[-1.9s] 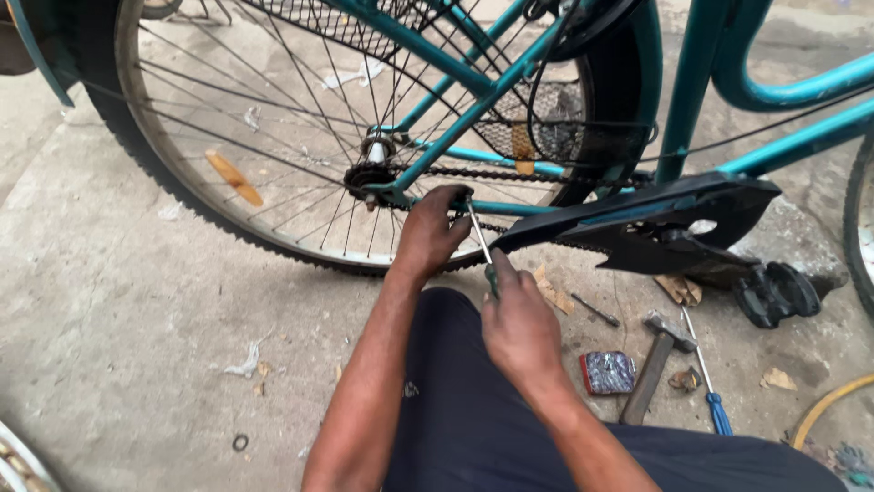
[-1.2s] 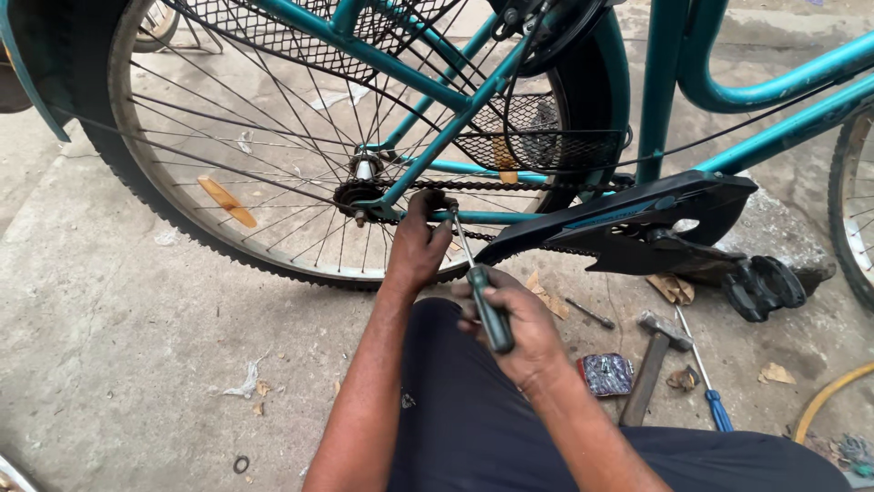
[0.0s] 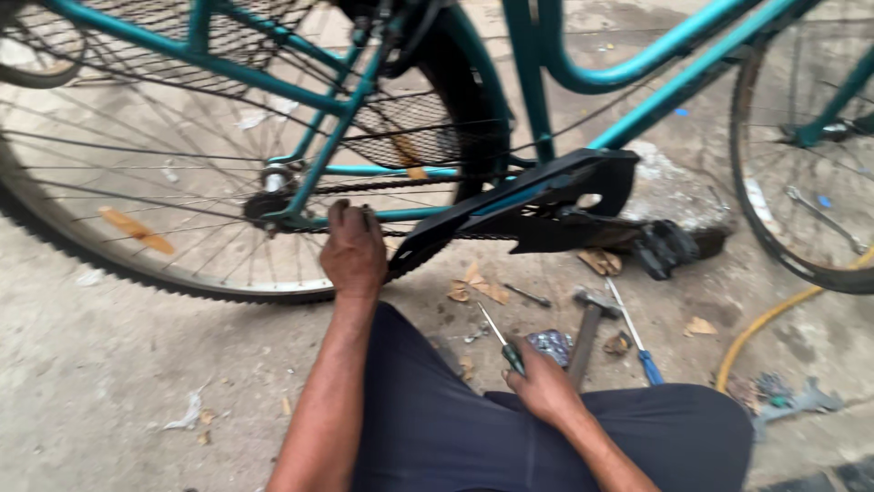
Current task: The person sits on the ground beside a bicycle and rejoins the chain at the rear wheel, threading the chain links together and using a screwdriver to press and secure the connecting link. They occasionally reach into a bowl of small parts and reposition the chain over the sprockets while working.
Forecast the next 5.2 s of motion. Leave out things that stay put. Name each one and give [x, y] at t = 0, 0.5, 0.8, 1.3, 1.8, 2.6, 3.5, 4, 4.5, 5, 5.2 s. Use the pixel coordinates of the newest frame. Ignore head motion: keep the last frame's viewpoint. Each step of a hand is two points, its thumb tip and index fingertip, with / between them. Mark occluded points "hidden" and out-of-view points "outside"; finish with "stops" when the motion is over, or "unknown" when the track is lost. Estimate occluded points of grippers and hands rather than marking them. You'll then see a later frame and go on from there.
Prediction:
green-handled screwdriver: [505, 347] [520, 348] [519, 350] [513, 367] [494, 367] stops
small metal socket wrench: [477, 333] [477, 333] [477, 333] [477, 333] [477, 333] [477, 313] [415, 217] [484, 322] hidden hidden hidden
left hand: [371, 209]/[360, 211] [372, 209]/[360, 210] [366, 204]/[357, 215] [373, 194]/[360, 201] [376, 201]/[351, 194] [380, 203]/[368, 214] [379, 199]/[367, 200] [378, 208]/[370, 209] unknown
right hand: [503, 373]/[512, 337] [509, 365]/[512, 336] [507, 368]/[510, 341] [502, 386]/[505, 360] [498, 379]/[497, 357] [469, 314]/[471, 309] [420, 226]/[417, 214] [478, 323]/[478, 317] [502, 352]/[502, 347] [488, 347]/[483, 342] [480, 326]/[481, 325]

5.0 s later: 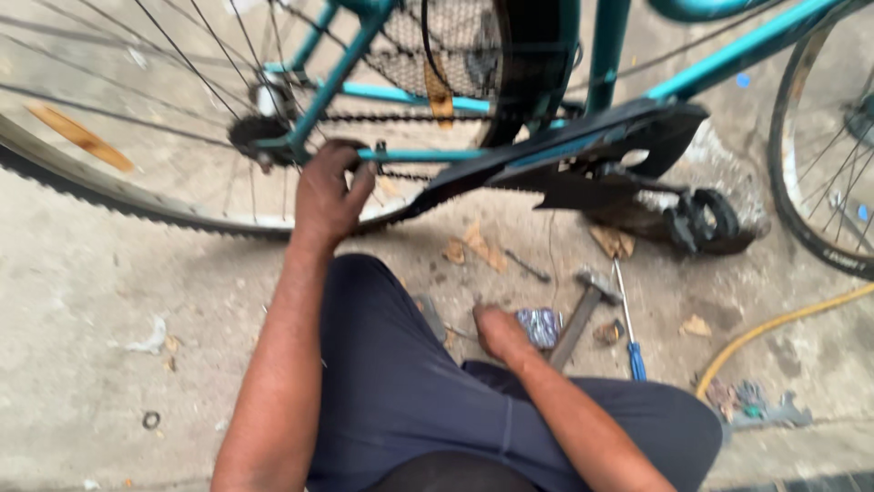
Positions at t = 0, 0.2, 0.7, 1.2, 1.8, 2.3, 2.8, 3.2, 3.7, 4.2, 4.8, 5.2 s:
black chain guard: [580, 156] [580, 156] [580, 156] [580, 156] [580, 156] [580, 150] [567, 138] [565, 139] [568, 138] [562, 139] stops
small metal socket wrench: hidden hidden [403, 135] [382, 140] [383, 131] [382, 192] [414, 152] [392, 163] [376, 167] [379, 164] hidden hidden
left hand: [372, 167]/[364, 163] [372, 162]/[362, 155] [366, 157]/[366, 147] [364, 157]/[367, 146] [364, 151]/[368, 150] [359, 146]/[361, 148] [361, 144]/[362, 146] [365, 145]/[363, 150] [362, 147]/[360, 148] [370, 151]/[362, 148] [380, 155]/[369, 153] [374, 146]/[368, 151]
right hand: [477, 318]/[473, 311] [473, 297]/[474, 295] [403, 152]/[409, 145] [380, 157]/[386, 154] [378, 151]/[385, 145] [384, 214]/[385, 208] [422, 174]/[425, 167] [405, 176]/[406, 170] [395, 171]/[386, 167] [394, 171]/[388, 168] [408, 162]/[403, 152] [416, 175]/[423, 158]

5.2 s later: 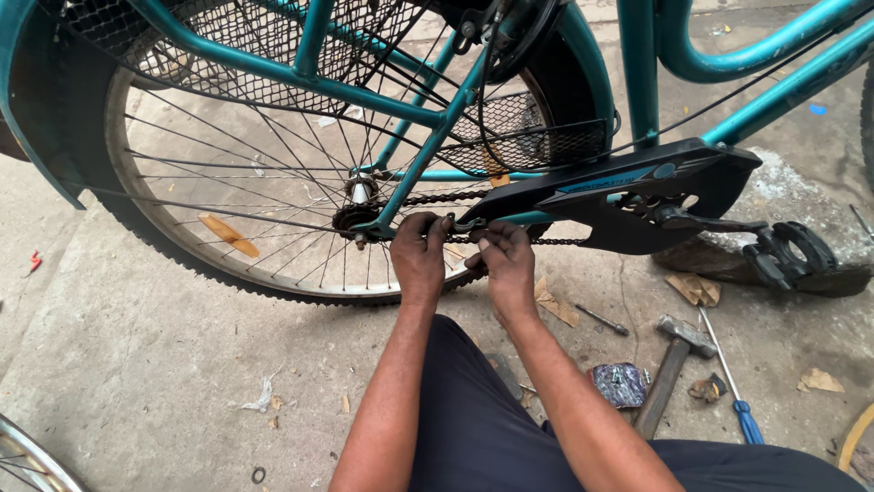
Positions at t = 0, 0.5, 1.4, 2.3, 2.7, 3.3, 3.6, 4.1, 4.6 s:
right hand: [484, 240]/[489, 225] [480, 223]/[483, 227] [460, 240]/[488, 215] [458, 226]/[463, 220] [455, 225]/[464, 220] [459, 224]/[474, 210] [463, 224]/[478, 205] [460, 224]/[465, 214] [456, 226]/[466, 208]

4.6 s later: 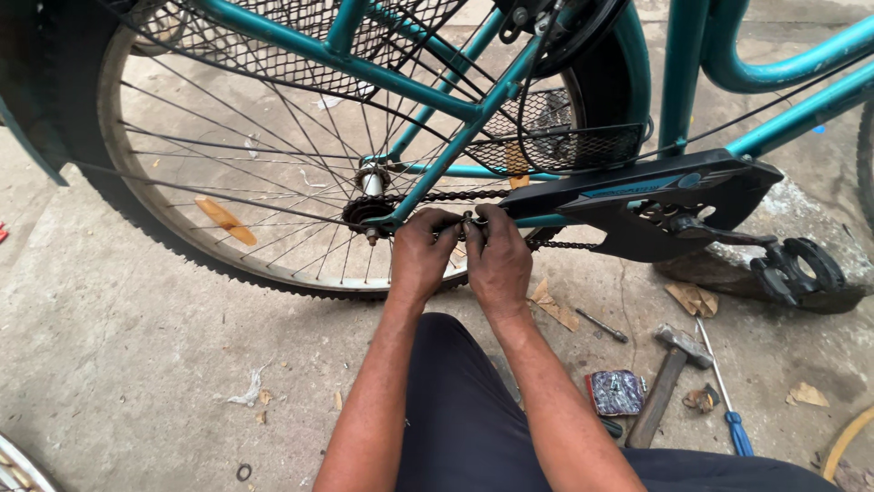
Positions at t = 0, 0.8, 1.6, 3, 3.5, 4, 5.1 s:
green-handled screwdriver: [609, 426] [609, 426] [609, 426] [609, 426] [609, 426] [571, 416] [495, 305]
black chain guard: [642, 202] [638, 200] [635, 198] [664, 217] [634, 214] stops
left hand: [457, 227]/[455, 217] [460, 221]/[459, 211] [459, 219]/[462, 208] [440, 224]/[448, 211] [447, 224]/[446, 214] [452, 220]/[446, 211] [465, 217]/[462, 212]
right hand: [469, 224]/[480, 206] [471, 223]/[479, 217] [471, 226]/[489, 218] [458, 225]/[467, 227] [503, 315]/[507, 300] [573, 409]/[574, 405] [502, 330]/[514, 298]

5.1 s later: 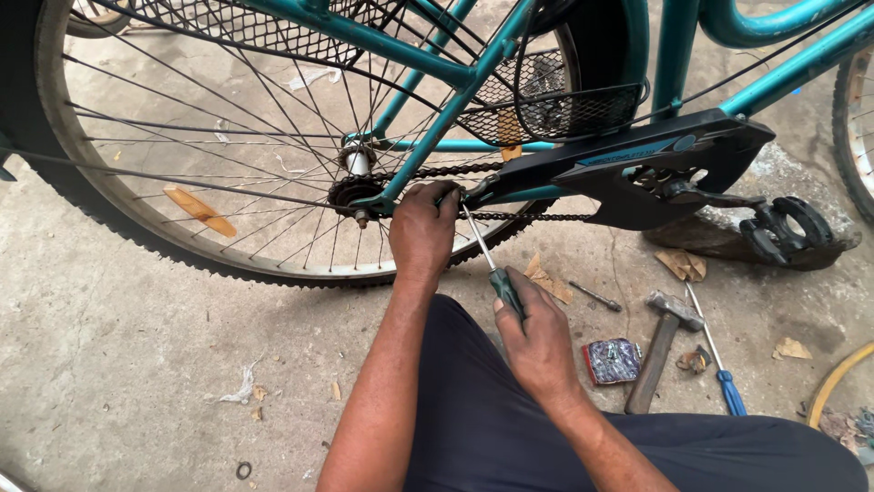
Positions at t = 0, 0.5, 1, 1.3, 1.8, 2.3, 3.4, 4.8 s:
green-handled screwdriver: [497, 276] [493, 274] [482, 273] [484, 273] [484, 273] [483, 272] [485, 273] [476, 275]
right hand: [501, 303]/[510, 271] [495, 297]/[495, 270] [470, 299]/[468, 284] [473, 299]/[470, 280] [474, 297]/[471, 281] [477, 294]/[472, 280] [488, 292]/[477, 277] [482, 286]/[464, 290]

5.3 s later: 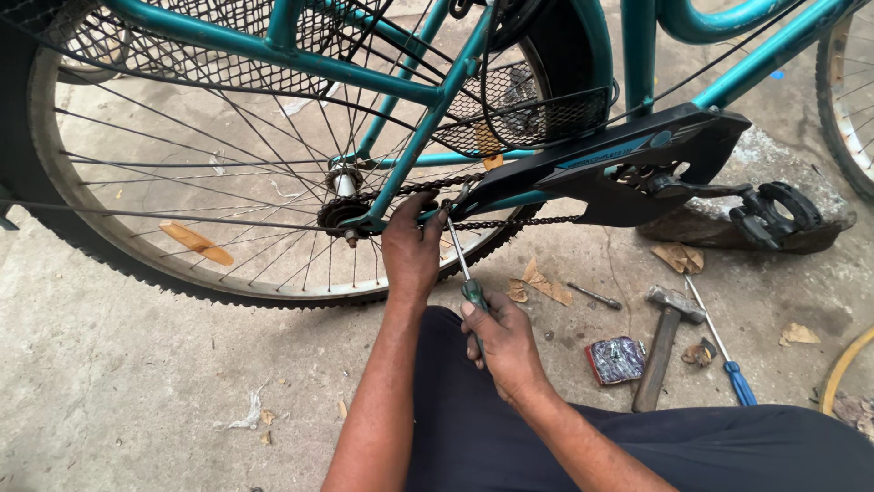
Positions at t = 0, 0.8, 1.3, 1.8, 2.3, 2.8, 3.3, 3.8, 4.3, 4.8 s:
green-handled screwdriver: [468, 284] [470, 288] [507, 287] [540, 286] stops
small metal socket wrench: [459, 193] [438, 208] [430, 198] [434, 212] [438, 212] [436, 215] [441, 209] [440, 207] [444, 204] [413, 292]
left hand: [442, 211]/[433, 195] [439, 219]/[437, 207] [437, 214]/[436, 202] [441, 224]/[437, 211] [443, 224]/[440, 212] [430, 209]/[427, 205] [430, 210]/[433, 215] [430, 211]/[433, 215] [436, 205]/[442, 204] [387, 270]/[392, 265]
right hand: [464, 304]/[463, 303] [465, 310]/[464, 301] [508, 309]/[517, 281] [456, 222]/[459, 212] [453, 228]/[456, 212] [465, 229]/[467, 219] [499, 332]/[500, 311] [423, 307]/[416, 297] [395, 298]/[404, 295] [437, 295]/[429, 291]

